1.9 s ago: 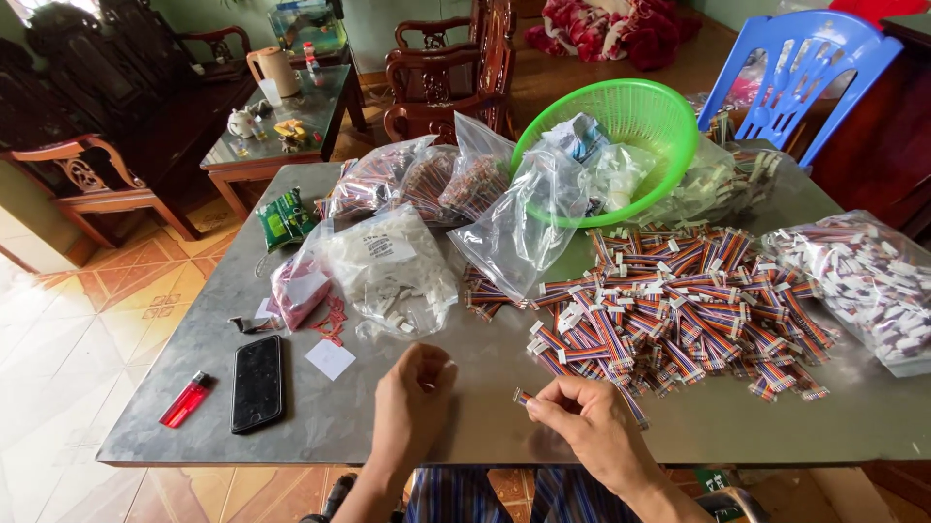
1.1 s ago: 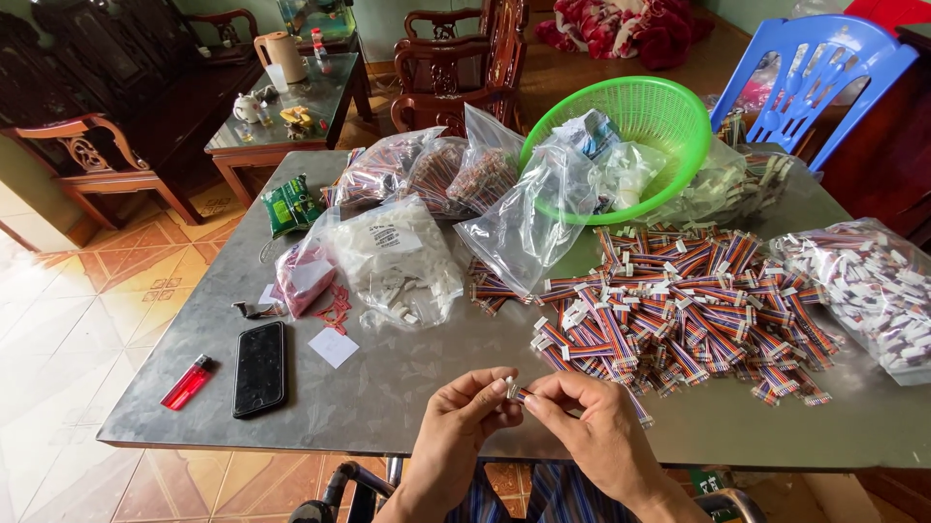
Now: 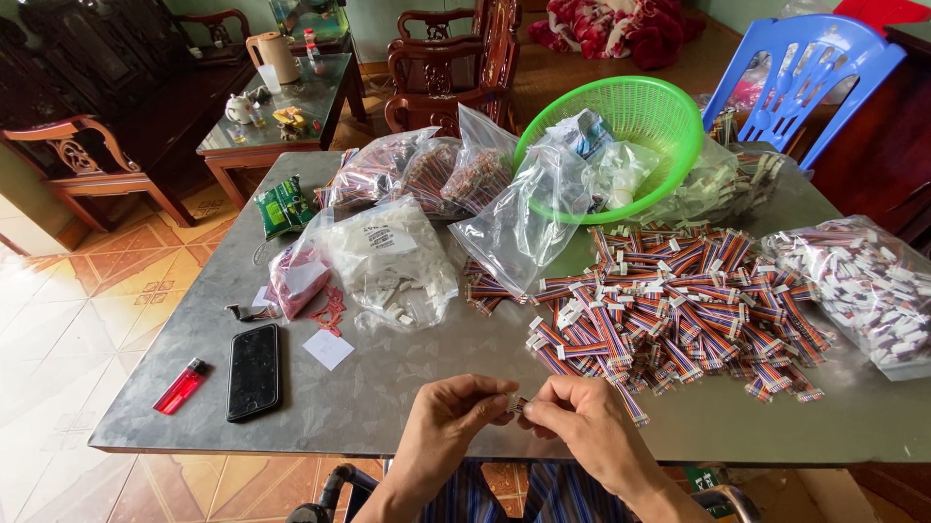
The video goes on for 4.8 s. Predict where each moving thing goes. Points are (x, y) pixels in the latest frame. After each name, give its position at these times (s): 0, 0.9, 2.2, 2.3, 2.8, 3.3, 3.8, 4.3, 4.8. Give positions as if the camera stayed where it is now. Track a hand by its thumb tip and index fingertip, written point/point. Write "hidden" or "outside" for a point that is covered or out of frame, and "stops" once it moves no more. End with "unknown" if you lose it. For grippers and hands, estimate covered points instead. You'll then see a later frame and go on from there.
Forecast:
left hand: (510, 399)/(517, 391) (512, 411)/(519, 394) (508, 401)/(517, 387) (508, 398)/(516, 387) (503, 388)/(511, 404) (510, 395)/(514, 414) (509, 393)/(509, 414) (467, 311)/(487, 294) (459, 318)/(465, 330)
right hand: (525, 408)/(536, 430) (529, 411)/(539, 432) (519, 409)/(527, 427) (517, 405)/(529, 417) (512, 413)/(518, 419) (517, 406)/(517, 423) (515, 406)/(522, 427) (584, 336)/(587, 312) (545, 373)/(549, 352)

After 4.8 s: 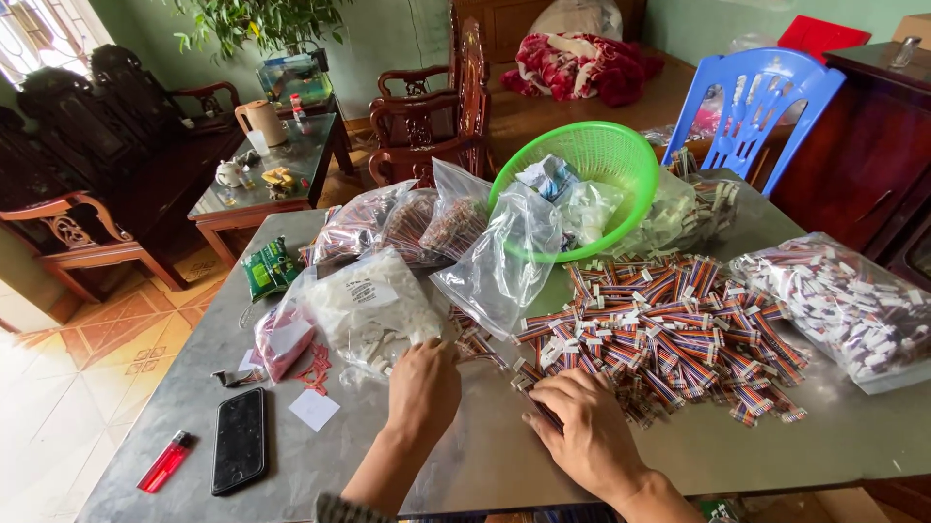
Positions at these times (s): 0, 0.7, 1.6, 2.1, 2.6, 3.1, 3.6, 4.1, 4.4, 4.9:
striped ribbon cable: hidden (468, 412) (500, 465) (502, 481) (505, 484) (515, 492) (519, 452) (520, 444) (499, 436) (491, 442)
small white connector: hidden hidden hidden hidden hidden hidden hidden (381, 369) (452, 463) (482, 435)
left hand: (440, 368)/(447, 379) (470, 442)/(458, 413) (492, 470)/(487, 442) (494, 448)/(485, 455) (492, 445)/(488, 450) (498, 447)/(494, 455) (476, 423)/(482, 405) (390, 365)/(390, 367) (480, 439)/(491, 434) (476, 434)/(487, 418)
right hand: (527, 417)/(529, 396) (496, 412)/(490, 419) (487, 455)/(488, 461) (488, 461)/(486, 473) (483, 460)/(488, 482) (495, 467)/(509, 485) (506, 442)/(503, 450) (517, 451)/(530, 473) (504, 441)/(506, 460) (497, 447)/(500, 463)

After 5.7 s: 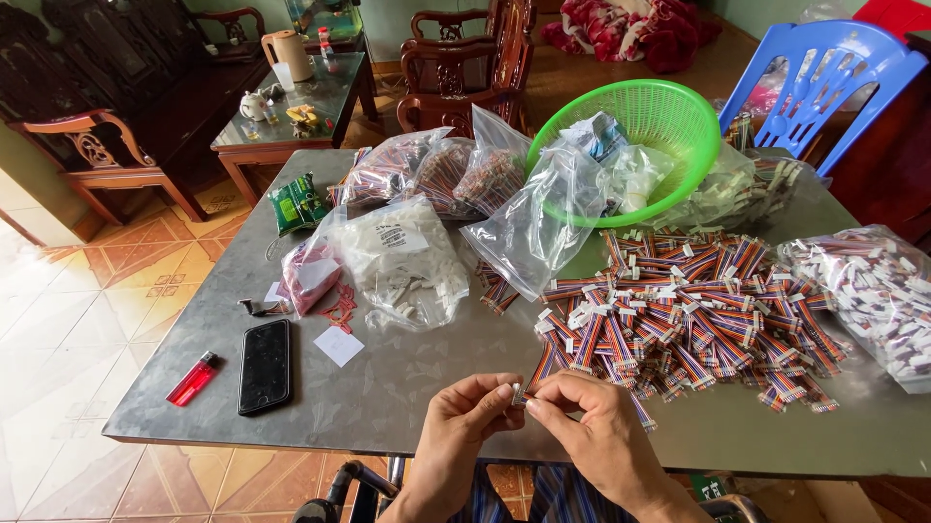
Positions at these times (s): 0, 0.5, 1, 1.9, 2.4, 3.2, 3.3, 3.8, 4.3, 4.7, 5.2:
left hand: (511, 389)/(523, 381) (516, 400)/(524, 391) (517, 409)/(525, 393) (512, 404)/(521, 399) (515, 407)/(525, 392) (511, 393)/(513, 408) (510, 391)/(511, 412) (517, 400)/(521, 414) (517, 400)/(516, 422) (543, 399)/(528, 388) (506, 385)/(517, 378)
right hand: (529, 402)/(534, 420) (533, 407)/(549, 431) (528, 410)/(538, 429) (527, 405)/(522, 417) (531, 409)/(539, 423) (523, 408)/(528, 420) (523, 407)/(527, 424) (524, 409)/(524, 423) (525, 411)/(522, 427) (577, 359)/(574, 375) (555, 398)/(557, 378)

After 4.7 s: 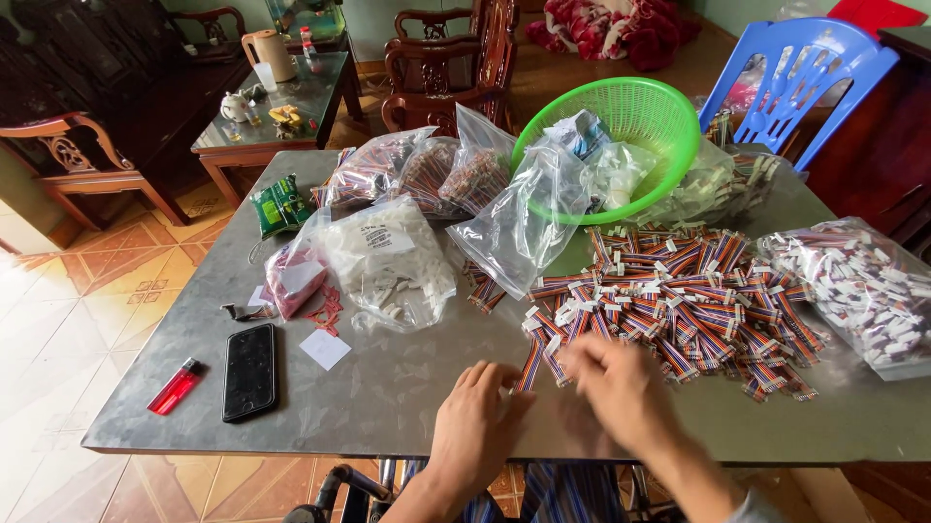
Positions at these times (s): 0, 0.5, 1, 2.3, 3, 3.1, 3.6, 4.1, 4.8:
striped ribbon cable: (529, 368) (522, 350) (521, 354) (523, 432) (502, 382) (507, 382) (506, 398) (506, 400) (518, 382)
left hand: (531, 396)/(517, 385) (495, 383)/(506, 376) (513, 388)/(497, 352) (516, 393)/(505, 402) (495, 372)/(491, 390) (503, 372)/(500, 390) (407, 311)/(402, 301) (402, 320)/(409, 318) (491, 376)/(504, 367)
right hand: (565, 356)/(562, 371) (544, 395)/(546, 375) (507, 390)/(500, 390) (506, 410)/(505, 424) (498, 386)/(492, 397) (505, 385)/(499, 402) (507, 403)/(509, 422) (509, 405)/(513, 425) (525, 390)/(518, 399)

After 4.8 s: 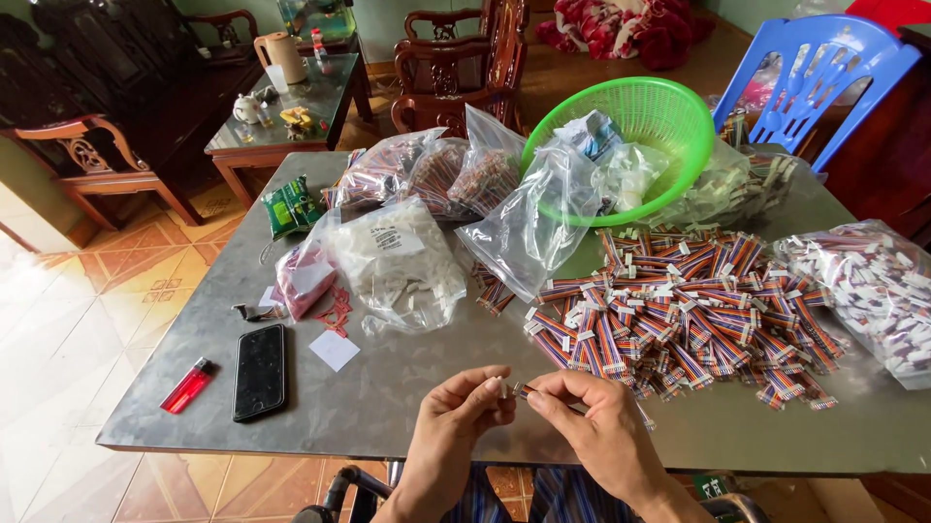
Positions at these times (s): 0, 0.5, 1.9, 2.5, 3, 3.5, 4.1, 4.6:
striped ribbon cable: (524, 391) (517, 397) (523, 399) (524, 399) (526, 405) (527, 405) (532, 408) (544, 415)
small white connector: (503, 386) (508, 389) (507, 392) (508, 396) (515, 401) stops
left hand: (497, 383)/(510, 373) (502, 386)/(512, 378) (500, 387)/(513, 384) (503, 390)/(513, 387) (511, 400)/(518, 394) (514, 406)/(522, 401) stops
right hand: (531, 397)/(524, 406) (523, 402)/(521, 414) (525, 403)/(529, 418) (526, 402)/(535, 423) (529, 406)/(541, 432) (528, 406)/(538, 429) (525, 416)/(530, 433) (526, 421)/(540, 436)

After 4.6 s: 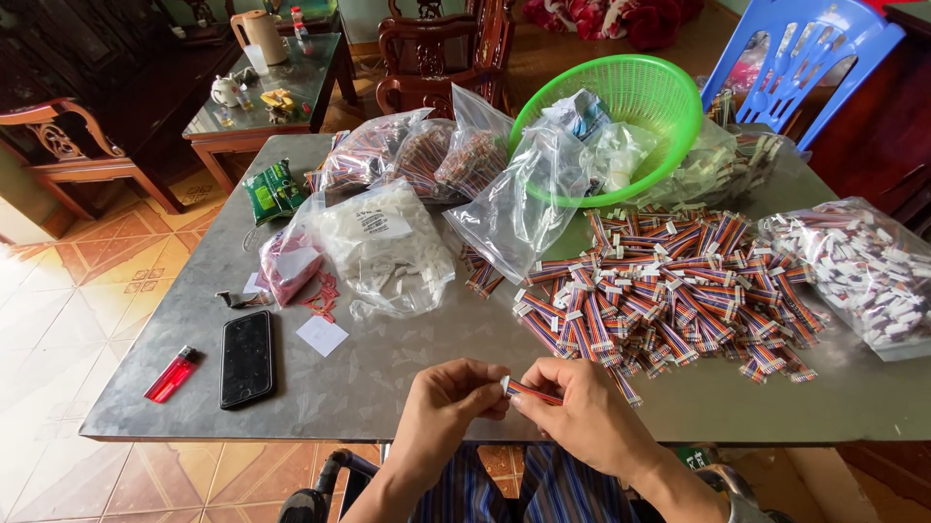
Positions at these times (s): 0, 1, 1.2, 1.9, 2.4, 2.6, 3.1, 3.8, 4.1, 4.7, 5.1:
striped ribbon cable: (532, 392) (514, 384) (521, 386) (531, 365) hidden hidden hidden hidden hidden hidden hidden
striped ribbon cable: hidden hidden hidden hidden hidden hidden (467, 323) (483, 340) (502, 363) (517, 371) (514, 371)
left hand: (501, 387)/(509, 377) (506, 377)/(509, 398) (504, 374)/(505, 396) (518, 361)/(510, 379) (482, 296)/(476, 292) (460, 308)/(474, 306) (444, 345)/(460, 314) (474, 376)/(457, 348) (487, 401)/(480, 362) (506, 408)/(487, 373) (512, 397)/(520, 411)
right hand: (515, 399)/(529, 413) (512, 389)/(517, 408) (510, 396)/(518, 413) (529, 376)/(541, 398) (528, 379)/(532, 347) (532, 375)/(538, 345) (509, 338)/(506, 331) (475, 378)/(472, 376) (491, 392)/(491, 395) (502, 384)/(505, 395) (503, 380)/(516, 395)

